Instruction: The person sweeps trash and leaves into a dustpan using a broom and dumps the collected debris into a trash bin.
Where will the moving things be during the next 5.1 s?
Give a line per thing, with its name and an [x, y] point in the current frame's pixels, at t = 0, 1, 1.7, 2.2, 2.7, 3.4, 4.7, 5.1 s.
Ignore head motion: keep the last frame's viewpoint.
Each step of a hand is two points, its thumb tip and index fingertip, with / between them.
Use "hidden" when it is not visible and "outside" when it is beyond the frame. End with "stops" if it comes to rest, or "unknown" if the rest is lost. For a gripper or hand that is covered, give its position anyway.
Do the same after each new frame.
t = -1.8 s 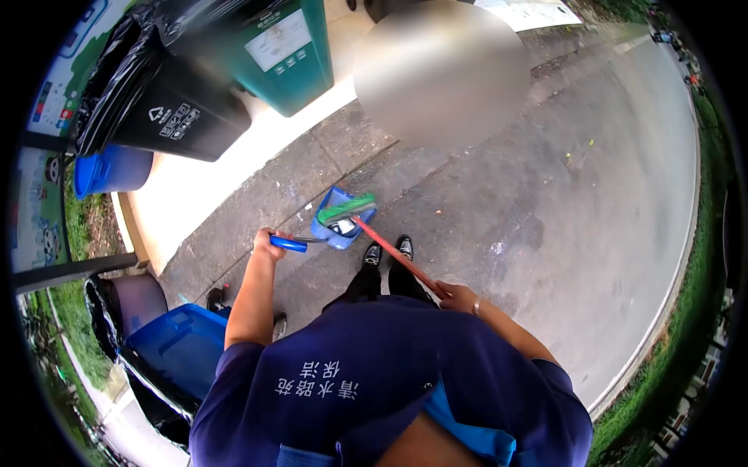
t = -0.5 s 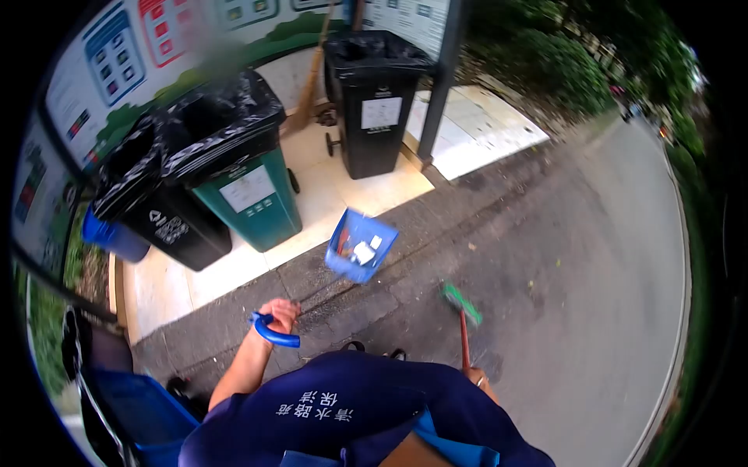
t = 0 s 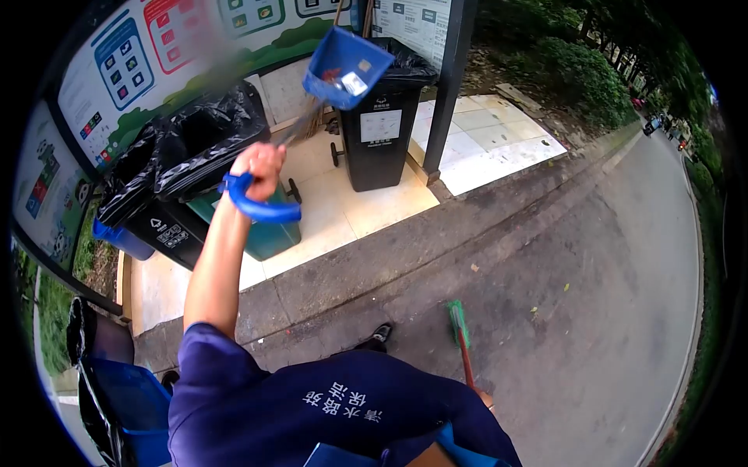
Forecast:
blue long-handled dustpan: [345, 70] [437, 29] [483, 135] [520, 145] [525, 142] [514, 140] [494, 125] [496, 123]
green broom with red handle: [463, 344] [558, 229] [568, 186] [553, 136] [527, 125] [525, 124] [501, 107] [500, 100]
left hand: [267, 146]/[279, 147] [422, 141]/[415, 135] [487, 155]/[489, 159] [503, 149]/[503, 150] [525, 147]/[527, 146] [518, 146]/[520, 144] [494, 136]/[495, 130] [502, 136]/[505, 129]
right hand: [470, 388]/[470, 390] [562, 266]/[563, 268] [579, 210]/[579, 210] [571, 162]/[569, 163] [550, 144]/[545, 138] [560, 123]/[555, 123] [530, 104]/[523, 106] [533, 100]/[525, 99]

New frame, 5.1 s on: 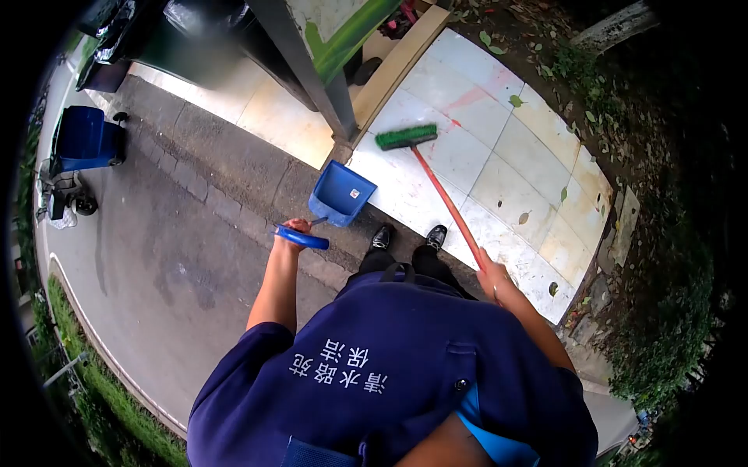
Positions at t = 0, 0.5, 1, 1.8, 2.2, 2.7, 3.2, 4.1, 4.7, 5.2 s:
blue long-handled dustpan: [340, 195] [327, 194] [357, 186] [424, 133] [432, 137] [458, 128] [458, 123] [453, 115] [449, 122] [439, 150]
green broom with red handle: [435, 181] [407, 221] [473, 158] [483, 124] [536, 106] [553, 110] [590, 157] [523, 57] [579, 173] [514, 115]
left hand: [293, 221]/[291, 221] [284, 215]/[294, 215] [307, 227]/[318, 228] [372, 160]/[380, 163] [371, 163]/[381, 163] [406, 152]/[418, 161] [410, 153]/[418, 156] [412, 150]/[420, 154] [401, 151]/[407, 154] [388, 198]/[393, 202]
right hand: [480, 272]/[484, 248] [480, 297]/[477, 271] [501, 237]/[505, 220] [530, 190]/[527, 177] [569, 177]/[568, 165] [565, 158]/[566, 152] [616, 219]/[615, 210] [537, 92]/[536, 89] [615, 226]/[614, 216] [544, 166]/[542, 159]

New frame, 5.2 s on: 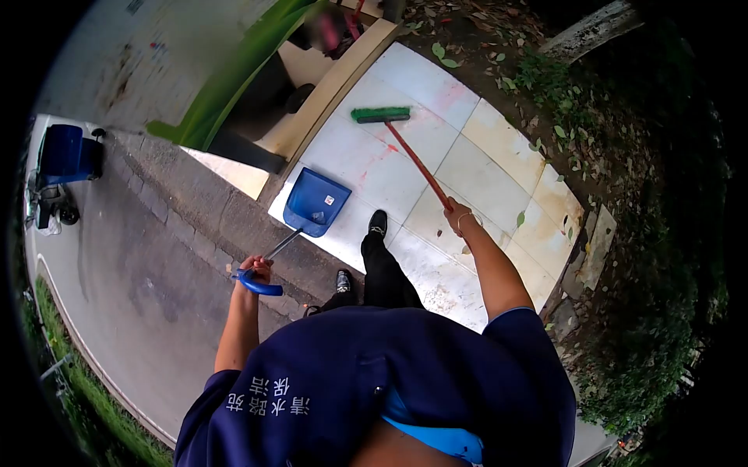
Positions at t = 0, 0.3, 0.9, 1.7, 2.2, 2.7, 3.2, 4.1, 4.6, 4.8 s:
blue long-handled dustpan: [316, 203] [276, 258] [270, 299] [368, 296] [443, 319] [451, 305] [466, 290] [471, 281] [479, 276] [480, 276]
green broom with red handle: [410, 153] [455, 267] [354, 236] [528, 331] [511, 337] [547, 325] [538, 306] [593, 256] [598, 260] [583, 264]
left hand: [258, 256]/[263, 261] [242, 303]/[241, 308] [237, 334]/[235, 339] [304, 325]/[302, 328] [387, 338]/[386, 341] [404, 313]/[403, 318] [414, 314]/[420, 320] [420, 316]/[425, 321] [438, 318]/[444, 320] [440, 318]/[444, 321]
right hand: [445, 213]/[448, 202] [483, 332]/[489, 318] [409, 293]/[412, 277] [529, 387]/[533, 379] [507, 387]/[510, 381] [532, 378]/[535, 372] [528, 356]/[531, 351] [579, 287]/[581, 282] [583, 281]/[583, 277] [564, 293]/[563, 291]

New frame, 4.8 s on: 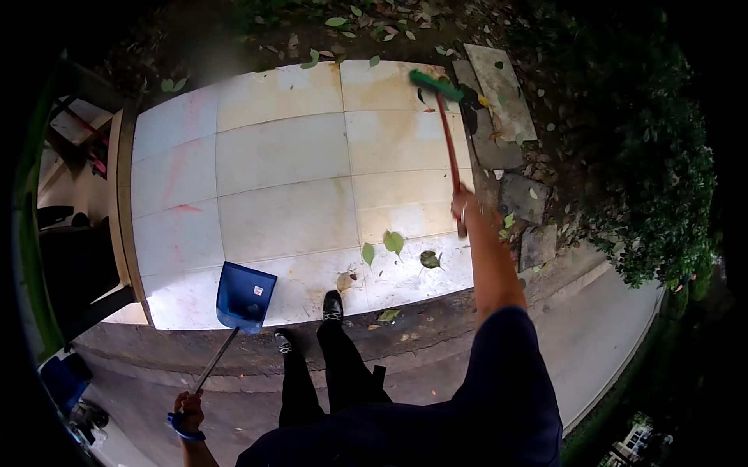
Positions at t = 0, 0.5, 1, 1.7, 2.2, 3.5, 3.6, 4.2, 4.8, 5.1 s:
blue long-handled dustpan: [244, 298] [233, 310] [236, 297] [229, 299] [216, 307] [216, 310] [218, 308] [210, 326] [209, 348] [215, 355]
green broom with red handle: [448, 133] [450, 264] [439, 109] [390, 93] [380, 215] [337, 111] [324, 100] [367, 283] [277, 232] [364, 367]
left hand: [184, 393]/[197, 391] [181, 390]/[192, 391] [183, 391]/[197, 389] [179, 390]/[192, 389] [178, 391]/[185, 391] [178, 390]/[189, 390] [180, 391]/[191, 390] [181, 390]/[188, 390] [179, 390]/[181, 393] [181, 384]/[183, 388]
right hand: [451, 194]/[447, 193] [502, 384]/[500, 369] [449, 153]/[445, 158] [413, 144]/[411, 151] [459, 321]/[458, 303] [384, 185]/[386, 175] [351, 146]/[349, 146] [459, 384]/[456, 366] [354, 308]/[357, 288] [430, 445]/[432, 429]

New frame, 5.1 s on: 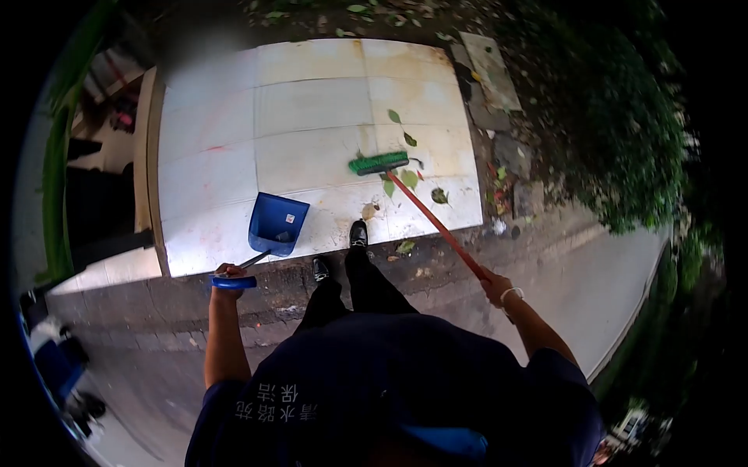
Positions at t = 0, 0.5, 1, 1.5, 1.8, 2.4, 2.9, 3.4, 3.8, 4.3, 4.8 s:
blue long-handled dustpan: [277, 224] [292, 229] [307, 231] [372, 248] [387, 264] [351, 313] [351, 342] [361, 347] [388, 334] stops
green broom with red handle: [422, 207] [439, 147] [473, 242] [508, 236] [497, 218] [433, 306] [453, 301] [435, 325] [418, 308] [446, 337] [433, 352]
pile of fallen leaves: [407, 181] [407, 181] [418, 202] [439, 214] [439, 214] [403, 278] [392, 269] [392, 269] [392, 269] [418, 304] [402, 326]
left hand: [229, 264]/[230, 267] [229, 262]/[227, 269] [249, 273]/[255, 269] [313, 304]/[328, 305] [329, 316]/[341, 317] [318, 339]/[318, 346] [329, 359]/[325, 365] [349, 361]/[348, 365] [367, 344]/[367, 351] [376, 352]/[378, 358] [372, 348]/[371, 353]
right hand: [483, 281]/[481, 267] [454, 196]/[450, 194] [505, 319]/[502, 309] [506, 284]/[504, 283] [485, 250]/[485, 247] [455, 359]/[453, 345] [451, 333]/[453, 328] [454, 365]/[451, 355] [445, 346]/[444, 328] [485, 377]/[482, 360] [474, 390]/[468, 377]

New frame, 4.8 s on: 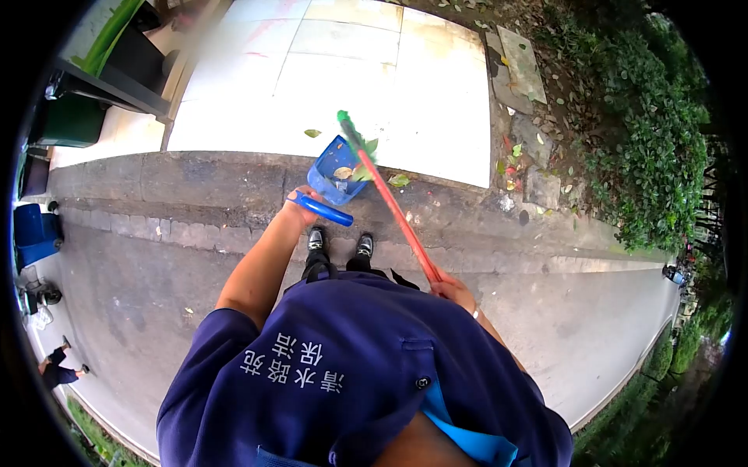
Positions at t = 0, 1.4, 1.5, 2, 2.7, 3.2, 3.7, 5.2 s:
blue long-handled dustpan: [338, 173] [287, 201] [278, 204] [255, 205] [284, 221] [321, 241] [310, 236] [304, 224]
green broom with red handle: [382, 188] [327, 150] [315, 151] [292, 213] [318, 266] [426, 263] [340, 279] [374, 206]
pile of fallen leaves: [356, 170] [294, 195] [287, 198] [271, 196] [294, 200] [321, 214] [317, 215] [308, 210]
left hand: [312, 186]/[307, 192] [263, 230]/[260, 236] [258, 229]/[255, 236] [240, 217]/[245, 210] [263, 223]/[269, 221] [277, 237]/[271, 241] [276, 226]/[273, 230] [251, 223]/[246, 227]
right hand: [436, 285]/[430, 266] [388, 226]/[386, 195] [370, 214]/[367, 186] [380, 302]/[374, 271] [384, 353]/[381, 327] [413, 326]/[419, 310] [376, 385]/[376, 365] [368, 274]/[378, 258]

